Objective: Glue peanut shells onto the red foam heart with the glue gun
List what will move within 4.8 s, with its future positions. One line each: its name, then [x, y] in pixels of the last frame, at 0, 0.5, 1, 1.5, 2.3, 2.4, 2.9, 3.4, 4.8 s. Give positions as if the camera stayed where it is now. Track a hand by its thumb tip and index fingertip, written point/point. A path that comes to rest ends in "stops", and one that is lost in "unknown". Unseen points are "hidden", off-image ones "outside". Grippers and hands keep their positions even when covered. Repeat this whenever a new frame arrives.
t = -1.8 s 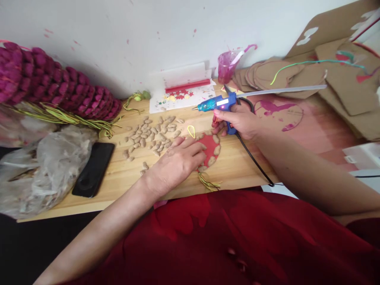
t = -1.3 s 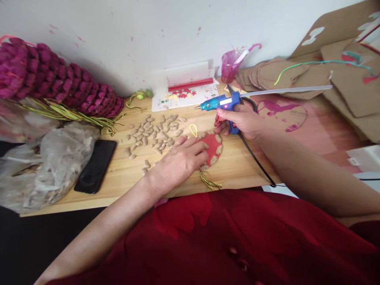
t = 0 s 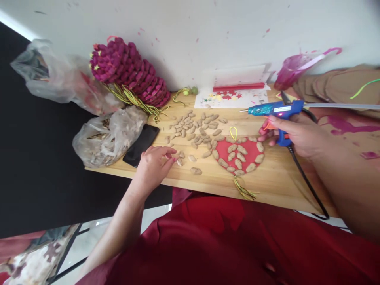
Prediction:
peanut shell half: [180, 162] [179, 163] [177, 160] [183, 165] [185, 161] [185, 161] [231, 161] stops
left hand: [175, 157]/[175, 153] [176, 156]/[179, 156] [186, 159]/[186, 155] [192, 161]/[196, 157] [192, 160]/[190, 161] [192, 160]/[190, 161] [228, 162]/[224, 163] [228, 159]/[223, 161] [224, 159]/[228, 159]

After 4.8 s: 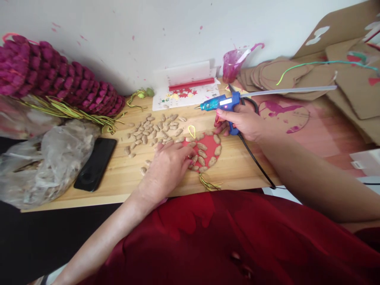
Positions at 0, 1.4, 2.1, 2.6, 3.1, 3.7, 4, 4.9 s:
left hand: [188, 158]/[192, 156] [191, 166]/[198, 160] [190, 163]/[197, 155] [199, 162]/[208, 163] [191, 155]/[199, 152] [187, 154]/[191, 153] [188, 154]/[192, 154] [188, 147]/[193, 145]

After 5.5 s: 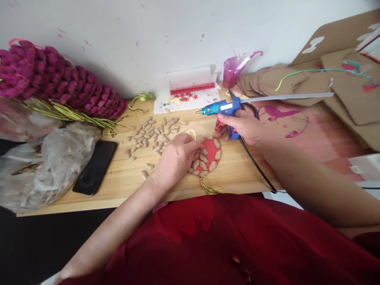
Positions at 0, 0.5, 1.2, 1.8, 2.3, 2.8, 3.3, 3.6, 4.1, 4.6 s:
left hand: [197, 148]/[202, 149] [198, 146]/[202, 147] [187, 143]/[193, 141] [187, 155]/[191, 154] [183, 157]/[190, 154] [188, 157]/[192, 154] [188, 156]/[191, 155] [197, 153]/[201, 153] [199, 153]/[204, 153] [189, 154]/[198, 153]

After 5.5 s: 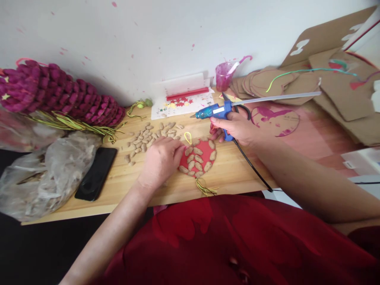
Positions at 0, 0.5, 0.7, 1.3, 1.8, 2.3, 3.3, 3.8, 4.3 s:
blue hot glue gun: [217, 112] [217, 111] [217, 112] [217, 112] [217, 112] [217, 112] [230, 97] [222, 115] [222, 117]
peanut shell half: [198, 151] [198, 151] [198, 151] [198, 151] [199, 152] [193, 142] [178, 118] [179, 120] [179, 121]
left hand: [184, 146]/[183, 151] [186, 151]/[190, 147] [186, 152]/[190, 149] [186, 152]/[188, 150] [195, 149]/[197, 151] [195, 149]/[194, 152] [177, 119]/[177, 124] [178, 122]/[179, 124] [179, 123]/[180, 125]
right hand: [206, 119]/[212, 126] [207, 120]/[211, 126] [206, 120]/[211, 126] [206, 119]/[211, 126] [207, 119]/[211, 126] [206, 119]/[212, 125] [222, 104]/[217, 119] [213, 124]/[217, 141] [211, 126]/[216, 138]

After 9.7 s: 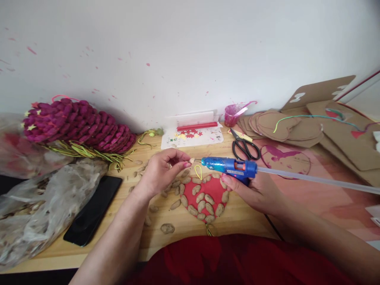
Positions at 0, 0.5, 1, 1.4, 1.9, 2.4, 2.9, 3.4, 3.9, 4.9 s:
blue hot glue gun: [232, 167] [229, 172] [230, 173] [239, 159] [236, 168] [235, 170] [235, 171] [236, 170] [235, 170] [232, 154]
peanut shell half: [192, 161] [191, 162] [190, 161] [194, 160] [191, 156] [191, 157] [190, 157] [189, 156] [189, 156] [209, 181]
left hand: [191, 164]/[189, 160] [187, 164]/[190, 161] [186, 162]/[189, 161] [195, 163]/[192, 161] [191, 160]/[189, 161] [191, 160]/[189, 162] [190, 160]/[189, 161] [189, 160]/[188, 161] [189, 160]/[187, 162] [204, 182]/[205, 181]
right hand: [223, 177]/[230, 186] [221, 180]/[229, 183] [222, 180]/[228, 183] [230, 168]/[231, 180] [226, 176]/[228, 186] [225, 181]/[227, 187] [225, 181]/[226, 187] [226, 182]/[228, 188] [225, 180]/[228, 186] [222, 159]/[225, 167]

